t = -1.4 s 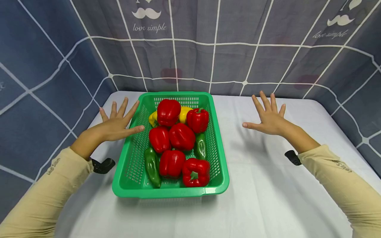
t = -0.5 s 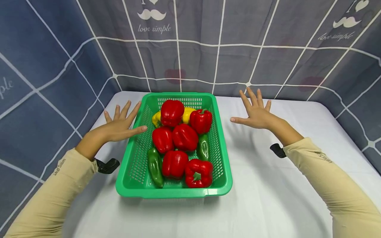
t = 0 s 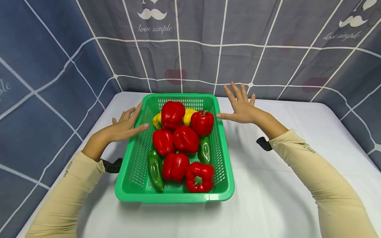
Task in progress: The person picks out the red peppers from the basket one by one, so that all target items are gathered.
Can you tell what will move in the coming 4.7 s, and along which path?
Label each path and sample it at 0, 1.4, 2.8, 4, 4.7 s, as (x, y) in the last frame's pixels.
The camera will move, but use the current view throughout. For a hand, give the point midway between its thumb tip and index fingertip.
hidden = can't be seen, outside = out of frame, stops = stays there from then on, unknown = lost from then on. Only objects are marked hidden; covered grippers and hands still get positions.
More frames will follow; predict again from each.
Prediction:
right hand: (221, 100) (186, 101) (173, 114) (173, 118) (171, 119)

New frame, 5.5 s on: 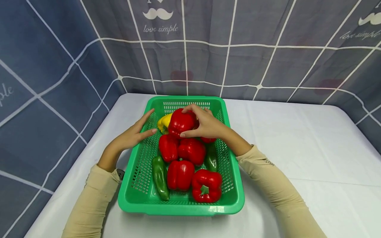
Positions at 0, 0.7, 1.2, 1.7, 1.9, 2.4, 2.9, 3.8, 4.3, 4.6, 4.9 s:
red bell pepper: (182, 122) (188, 121) (193, 119) (205, 113) (209, 114) (212, 112) (213, 112) (225, 109) (243, 110) stops
right hand: (181, 123) (187, 122) (192, 120) (206, 116) (210, 116) (212, 115) (212, 115) (226, 112) (243, 112) (244, 113) (243, 116)

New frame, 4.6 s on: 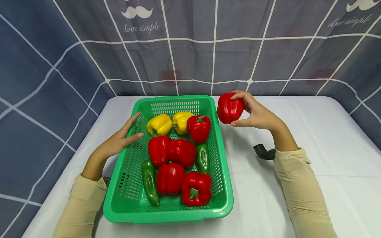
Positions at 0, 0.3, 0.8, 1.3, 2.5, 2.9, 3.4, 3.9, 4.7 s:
red bell pepper: (230, 108) (230, 110) (229, 119) (229, 123) (232, 125) stops
right hand: (232, 112) (231, 114) (230, 122) (229, 125) (233, 126) (233, 126) (229, 122) (218, 121) (202, 132)

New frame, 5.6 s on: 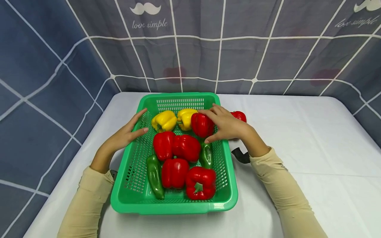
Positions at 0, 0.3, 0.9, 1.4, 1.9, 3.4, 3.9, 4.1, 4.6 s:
red bell pepper: (202, 124) (202, 123) (203, 121) (203, 120) (206, 118) (226, 113) (238, 114) (243, 114) (252, 113)
right hand: (201, 127) (200, 124) (199, 121) (200, 120) (204, 118) (227, 114) (240, 114) (244, 114) (253, 114)

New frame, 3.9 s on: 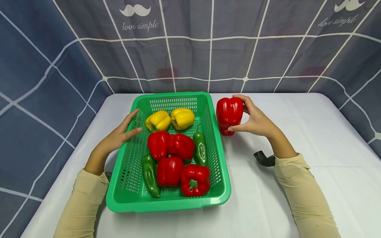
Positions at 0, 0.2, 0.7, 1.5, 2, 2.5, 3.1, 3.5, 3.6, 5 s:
red bell pepper: (229, 112) (234, 112) (243, 111) (249, 113) (251, 115) (251, 117) (251, 120) stops
right hand: (231, 112) (235, 111) (244, 112) (250, 113) (252, 114) (252, 117) (252, 120) (250, 121) (250, 121) (253, 125)

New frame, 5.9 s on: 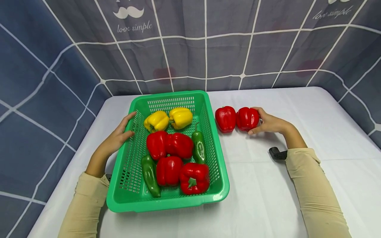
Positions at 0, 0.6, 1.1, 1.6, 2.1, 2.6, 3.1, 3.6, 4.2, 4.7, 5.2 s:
right hand: (250, 121) (249, 120) (250, 117) (245, 113) (233, 111) (213, 119) (183, 137) (172, 143) (170, 141) (168, 146) (174, 139)

